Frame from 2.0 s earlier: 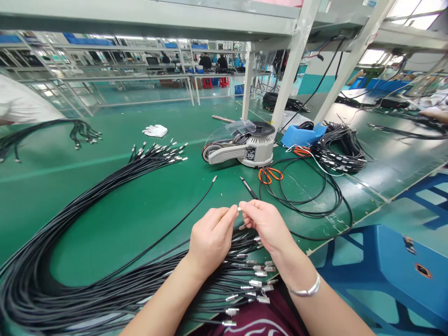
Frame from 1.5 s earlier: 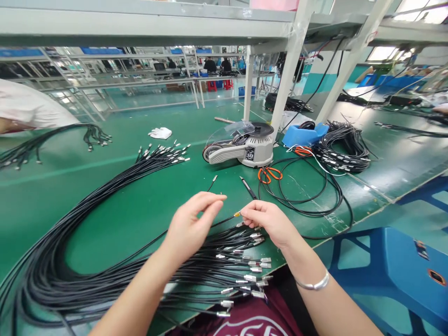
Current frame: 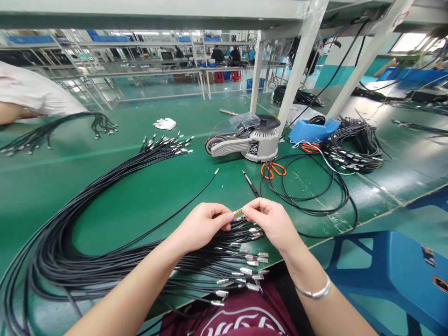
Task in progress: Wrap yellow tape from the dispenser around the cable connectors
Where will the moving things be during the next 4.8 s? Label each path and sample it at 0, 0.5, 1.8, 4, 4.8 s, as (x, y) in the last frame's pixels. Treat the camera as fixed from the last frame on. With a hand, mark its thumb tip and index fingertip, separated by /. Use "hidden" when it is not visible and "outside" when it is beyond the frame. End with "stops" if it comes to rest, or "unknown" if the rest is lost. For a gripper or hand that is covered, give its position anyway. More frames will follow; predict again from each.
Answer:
single black cable with metal connectors: (235, 215) (237, 218) (241, 218) (218, 185) (226, 190)
left hand: (236, 214)/(233, 227) (239, 216)/(236, 227) (241, 221)/(236, 236) (223, 188)/(221, 187) (222, 199)/(224, 198)
right hand: (243, 209)/(245, 214) (245, 213)/(247, 218) (246, 220)/(245, 223) (280, 107)/(281, 110) (234, 220)/(233, 198)

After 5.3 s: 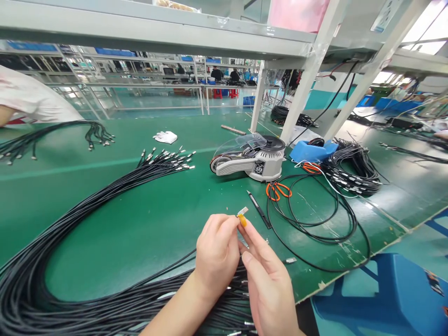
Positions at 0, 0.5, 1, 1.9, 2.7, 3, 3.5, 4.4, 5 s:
left hand: (233, 229)/(241, 224) (231, 228)/(241, 221) (232, 225)/(238, 211) (237, 223)/(239, 216) (235, 225)/(240, 221) (237, 227)/(242, 226) (235, 229)/(245, 224) (234, 223)/(238, 213) (238, 220)/(238, 227)
right hand: (247, 251)/(246, 225) (245, 251)/(245, 224) (244, 250)/(243, 224) (246, 221)/(246, 229) (249, 224)/(248, 231) (248, 224)/(245, 226) (246, 222)/(245, 228) stops

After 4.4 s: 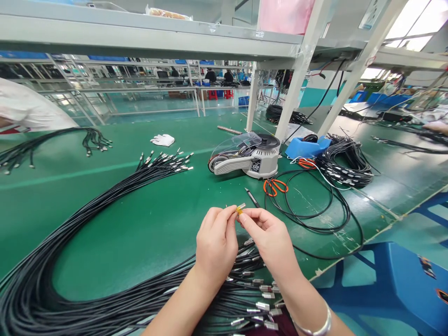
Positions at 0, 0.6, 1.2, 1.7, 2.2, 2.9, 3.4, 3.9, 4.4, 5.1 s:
single black cable with metal connectors: (238, 209) (238, 211) (239, 211) (240, 212) (245, 235) (257, 224) (246, 234) (258, 236) (261, 237) (262, 238)
piece of yellow tape: (239, 211) (239, 210) (240, 209) (241, 212) (246, 235) (253, 232) (257, 230) (263, 233) (266, 234) (266, 236)
left hand: (233, 218)/(236, 209) (236, 215)/(237, 221) (237, 214)/(236, 221) (241, 215)/(240, 225) (247, 240)/(243, 251) (255, 227)/(259, 232) (238, 231)/(238, 226) (258, 237)/(255, 247) (259, 239)/(257, 247) (262, 239)/(256, 251)
right hand: (240, 216)/(240, 216) (242, 215)/(240, 215) (243, 216)/(241, 217) (245, 214)/(242, 215) (248, 234)/(246, 234) (263, 224)/(260, 226) (265, 225)/(261, 227) (269, 230)/(266, 230) (270, 231)/(269, 234) (269, 232)/(270, 236)

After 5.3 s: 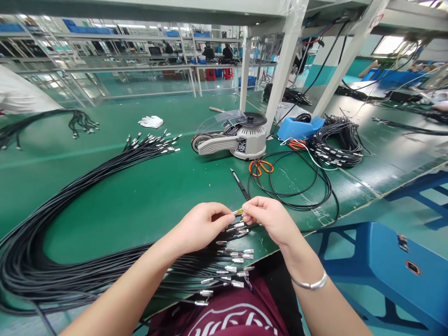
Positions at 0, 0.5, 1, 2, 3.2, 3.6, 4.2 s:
bundle of long black cables: (25, 241) (25, 241) (25, 241) (25, 241) (25, 241) (54, 282) (36, 296)
left hand: (236, 215)/(235, 225) (238, 215)/(232, 227) (238, 214)/(233, 224) (238, 216)/(235, 228) outside outside outside
right hand: (242, 206)/(245, 212) (243, 208)/(244, 213) (247, 211)/(247, 214) (242, 216)/(243, 219) (246, 275)/(241, 266) (86, 291)/(129, 254) outside/(84, 325)

